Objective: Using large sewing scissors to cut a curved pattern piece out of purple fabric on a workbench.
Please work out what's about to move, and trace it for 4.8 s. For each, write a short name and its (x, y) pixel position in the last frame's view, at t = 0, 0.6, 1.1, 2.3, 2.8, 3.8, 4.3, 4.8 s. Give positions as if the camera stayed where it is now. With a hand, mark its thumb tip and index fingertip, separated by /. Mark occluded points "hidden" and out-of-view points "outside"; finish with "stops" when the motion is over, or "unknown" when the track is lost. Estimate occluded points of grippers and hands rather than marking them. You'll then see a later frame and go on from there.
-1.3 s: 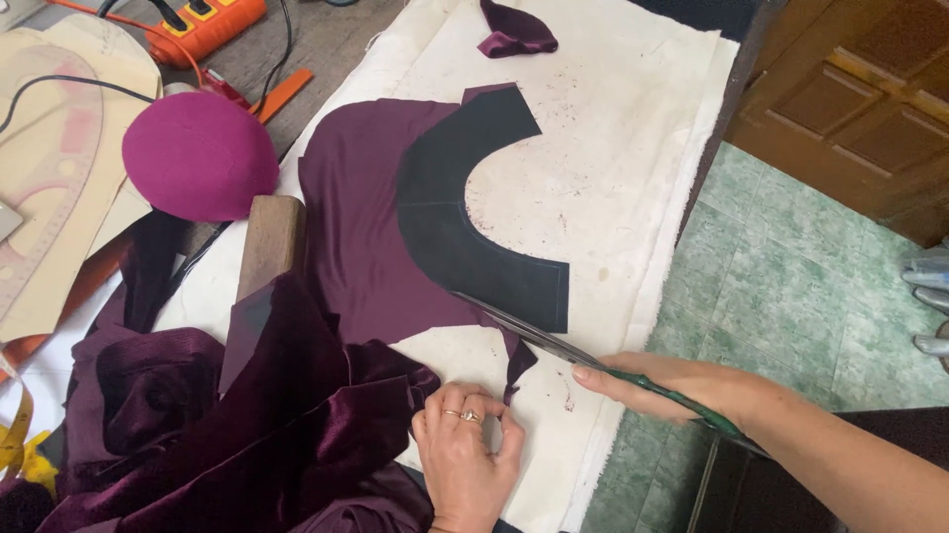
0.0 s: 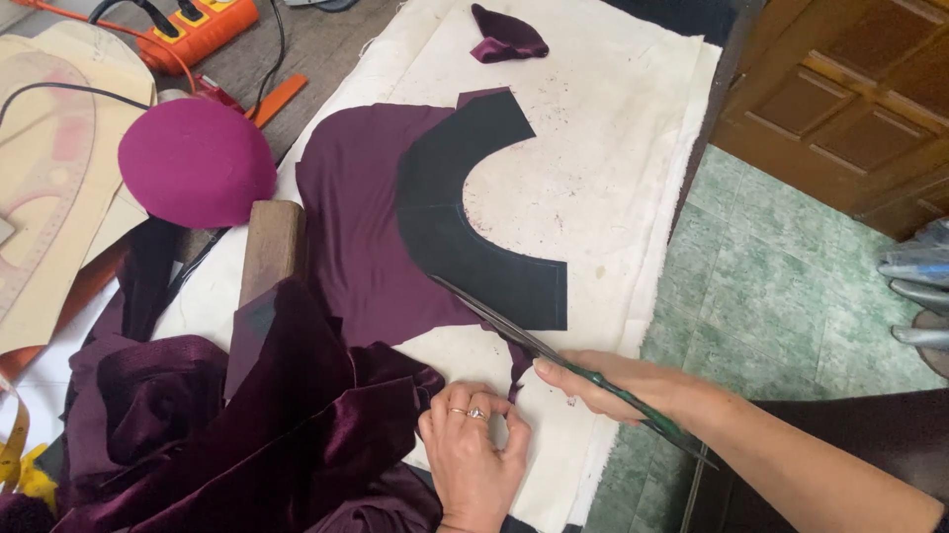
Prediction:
large green-handled sewing scissors: (571, 367) (572, 362) (553, 364) (554, 397) (550, 387) (514, 378) (515, 386) (477, 377)
large purple velvet fabric: (326, 358) (320, 349) (317, 344) (315, 342) (315, 342) (302, 349) stops
left hand: (509, 416)/(507, 415) (409, 367)/(402, 352) (392, 351)/(388, 331) (521, 320)/(520, 292) (515, 305)/(510, 300) (401, 346)/(403, 331) stops
right hand: (536, 362)/(572, 399) (541, 355)/(576, 397) (534, 362)/(578, 398) (523, 391)/(560, 427) (524, 376)/(556, 430) (478, 368)/(508, 409) (479, 365)/(526, 412) (439, 346)/(465, 402)

